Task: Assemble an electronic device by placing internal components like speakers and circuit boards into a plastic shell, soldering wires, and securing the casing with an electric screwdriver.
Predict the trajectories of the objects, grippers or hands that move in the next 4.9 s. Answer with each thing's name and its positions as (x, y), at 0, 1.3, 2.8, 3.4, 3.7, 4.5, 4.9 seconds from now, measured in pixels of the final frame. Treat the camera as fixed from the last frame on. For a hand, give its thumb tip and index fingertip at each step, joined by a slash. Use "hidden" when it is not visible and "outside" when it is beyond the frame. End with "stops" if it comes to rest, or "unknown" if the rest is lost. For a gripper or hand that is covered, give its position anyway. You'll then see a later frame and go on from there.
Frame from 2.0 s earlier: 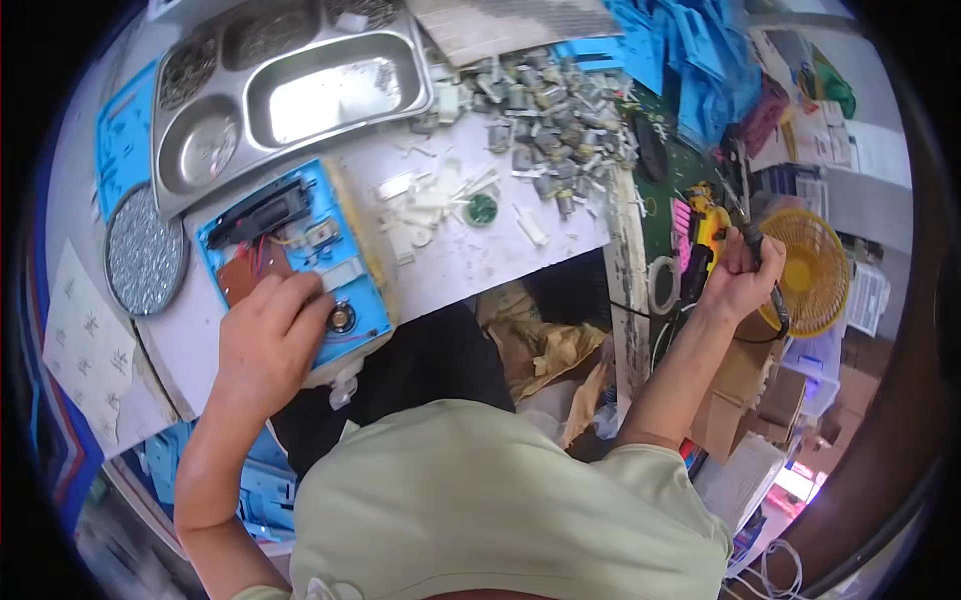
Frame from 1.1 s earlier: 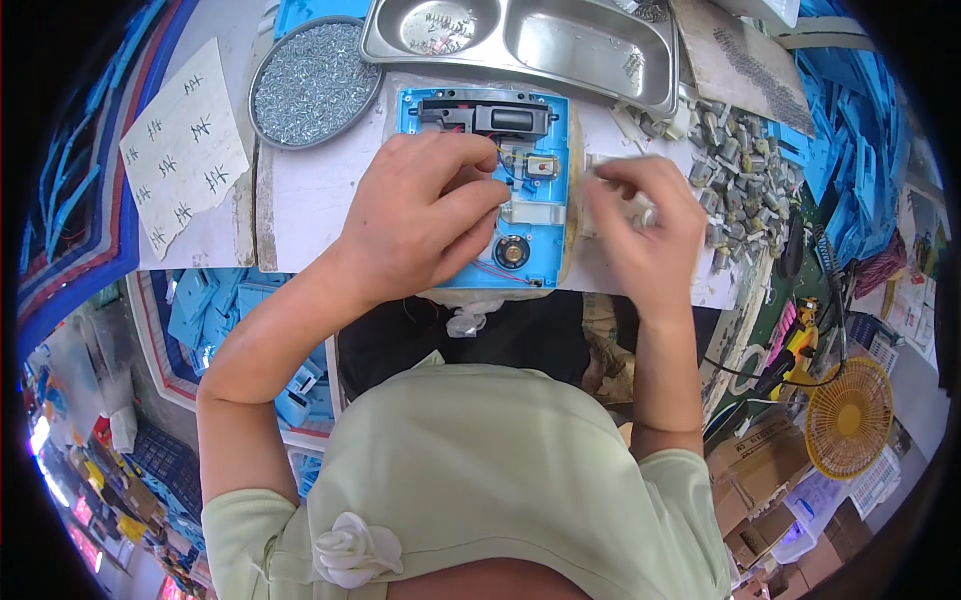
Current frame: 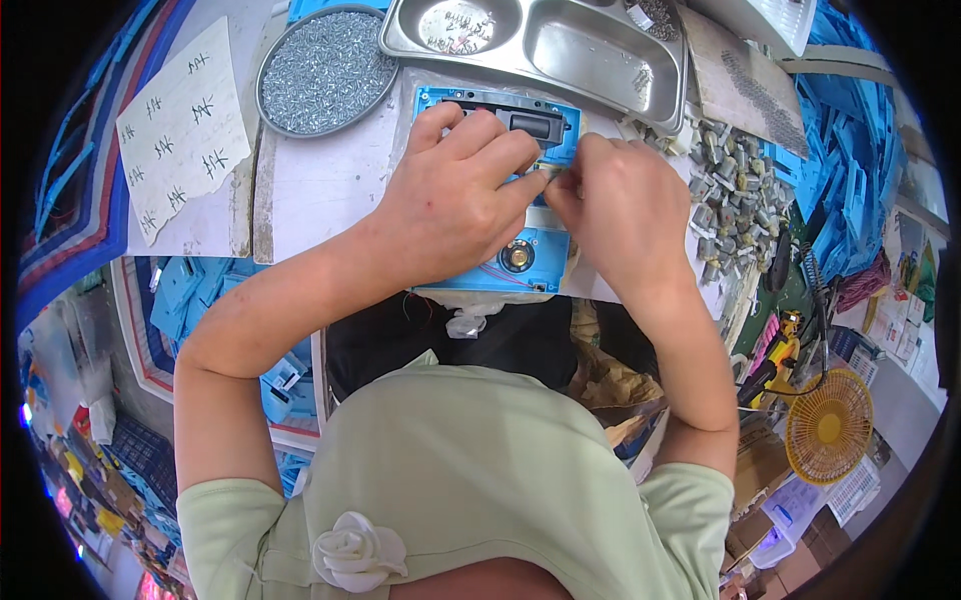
blue plastic cover panel: hidden hidden (898, 253) outside (537, 161) (483, 186) (490, 188)
left hand: (512, 201)/(537, 179) (504, 163)/(514, 129) (545, 146)/(545, 96) (449, 34)/outside (488, 207)/(446, 84) (425, 240)/(398, 159) (428, 257)/(404, 179)
right hand: (566, 178)/(586, 181) (854, 162)/(875, 166) (910, 310)/(923, 292) (720, 75)/(716, 9) (594, 238)/(632, 173) (550, 231)/(554, 177) (561, 253)/(545, 182)

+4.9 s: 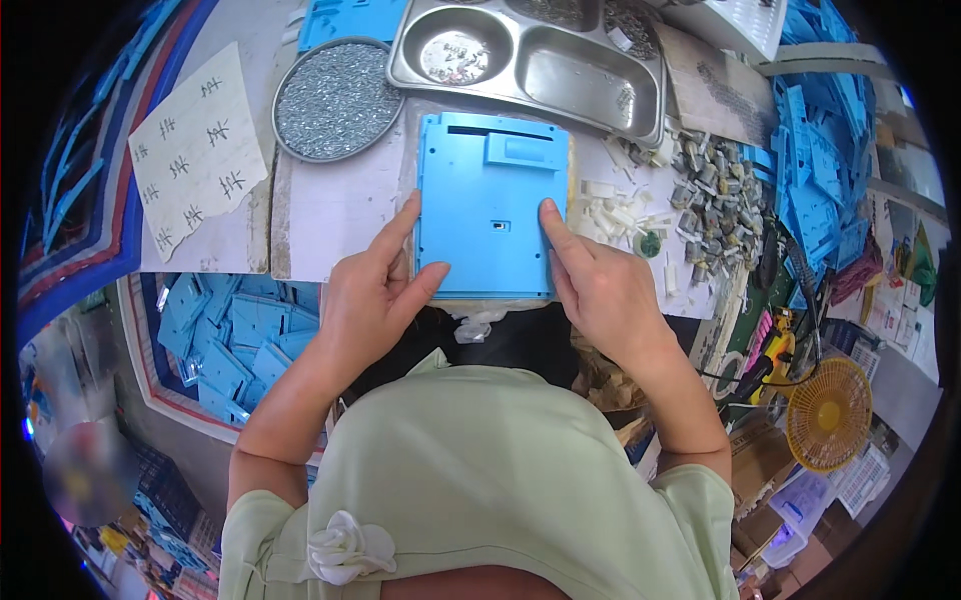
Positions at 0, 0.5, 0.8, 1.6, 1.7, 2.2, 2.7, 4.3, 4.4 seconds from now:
blue plastic cover panel: (491, 206) (496, 203) (479, 211) (474, 216) (476, 215) (479, 217) (493, 206) stops
left hand: (436, 270)/(413, 199) (339, 122)/(333, 111) (340, 115)/(331, 119) (432, 291)/(425, 210) (440, 305)/(432, 212) (417, 296)/(425, 219) (334, 121)/(325, 120) (347, 114)/(328, 108) (346, 117)/(330, 112)
right hand: (558, 262)/(540, 198) (570, 246)/(556, 203) (499, 153)/(495, 135) (474, 182)/(479, 119) (473, 188)/(477, 125) (473, 182)/(469, 136) (462, 144)/(446, 118) (458, 80)/(459, 63) (417, 82)/(412, 60)

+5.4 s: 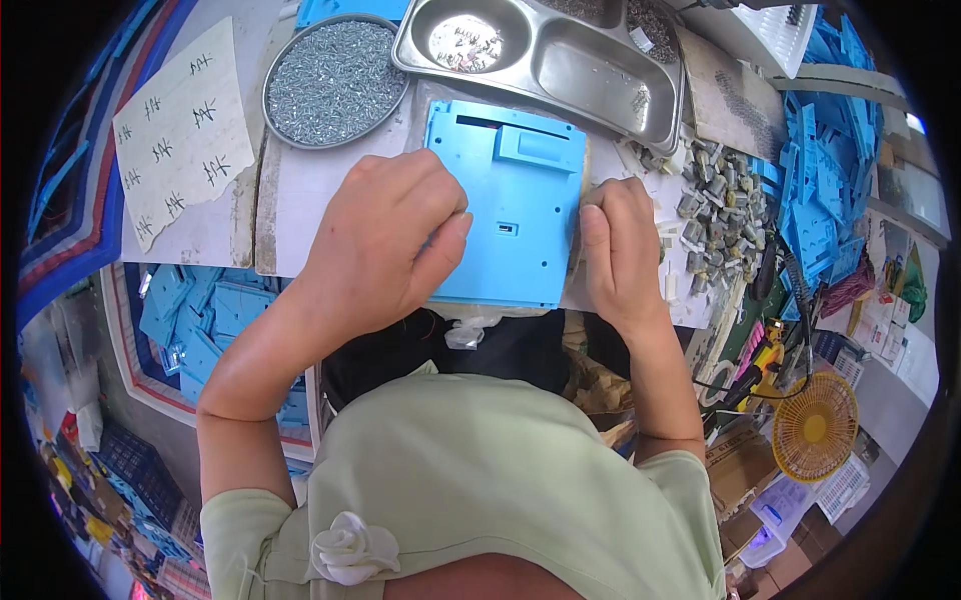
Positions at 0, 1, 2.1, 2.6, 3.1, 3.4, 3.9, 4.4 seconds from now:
gray electric screwdriver: hidden hidden hidden hidden hidden (749, 385) (687, 199) (790, 429)
left hand: (448, 221)/(442, 219) (419, 239)/(412, 238) (422, 257)/(432, 241) (426, 259)/(440, 240) (501, 275)/(518, 258) (510, 269)/(527, 253) (484, 245)/(481, 234) (540, 258)/(527, 258)
right hand: (576, 211)/(588, 215) (556, 208)/(588, 201) (533, 276)/(559, 268) (614, 232)/(638, 204) unknown

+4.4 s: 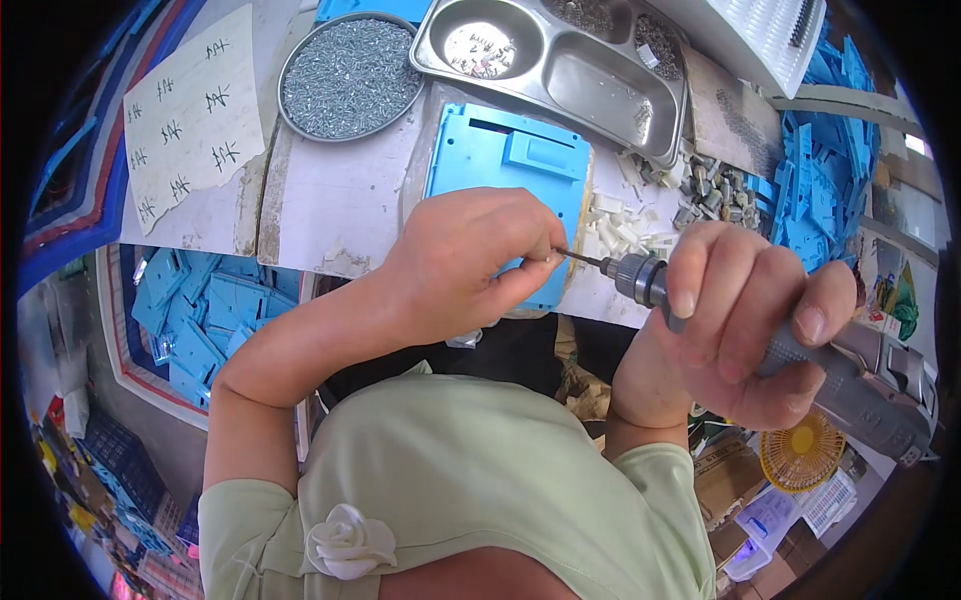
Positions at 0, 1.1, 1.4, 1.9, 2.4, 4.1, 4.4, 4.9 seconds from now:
gray electric screwdriver: (796, 352) (708, 411) (717, 410) (731, 279) (750, 150) (651, 27) (617, 51) (502, 209)
left hand: (543, 261)/(531, 260) (497, 263)/(505, 251) (499, 263)/(516, 246) (500, 269)/(512, 252) (495, 272)/(512, 258) (364, 100)/(353, 97) (367, 81)/(355, 81) (419, 209)/(408, 195)
right hand: (807, 410)/(813, 324) (596, 400)/(626, 364) (609, 393)/(643, 367) (630, 295)/(665, 281) (672, 120)/(685, 126) (493, 36)/(528, 34) (449, 73)/(483, 71) (725, 369)/(611, 101)

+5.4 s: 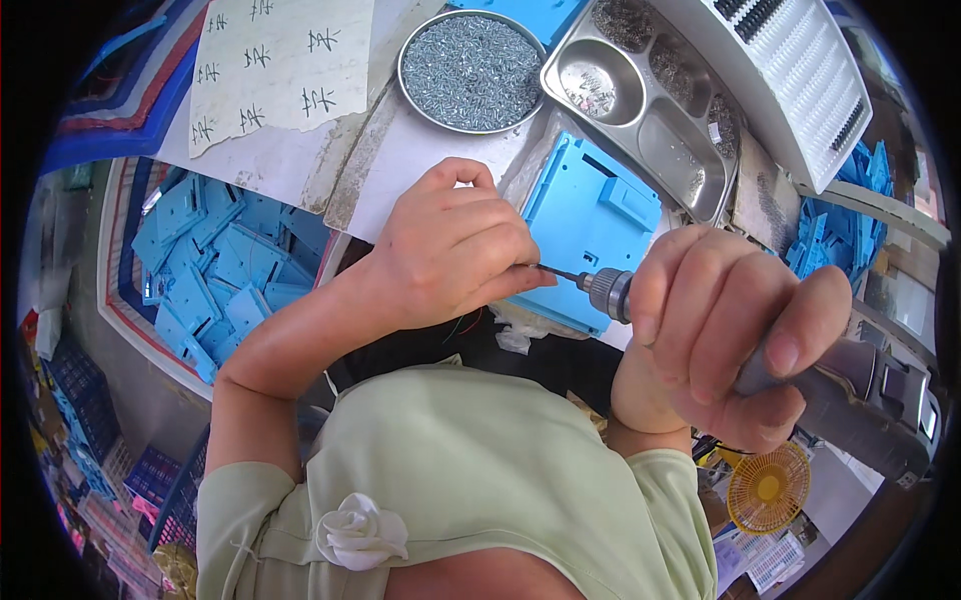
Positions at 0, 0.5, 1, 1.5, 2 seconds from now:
gray electric screwdriver: (796, 375) (733, 331) (684, 313) (705, 384) (641, 420)
left hand: (537, 279)/(527, 257) (483, 247)/(467, 241) (486, 255)/(484, 248) (499, 279)/(506, 270) (441, 215)/(472, 171)
right hand: (782, 454)/(788, 355) (689, 334)/(685, 273) (527, 285)/(576, 256) (635, 421)/(646, 326) (493, 374)/(535, 336)

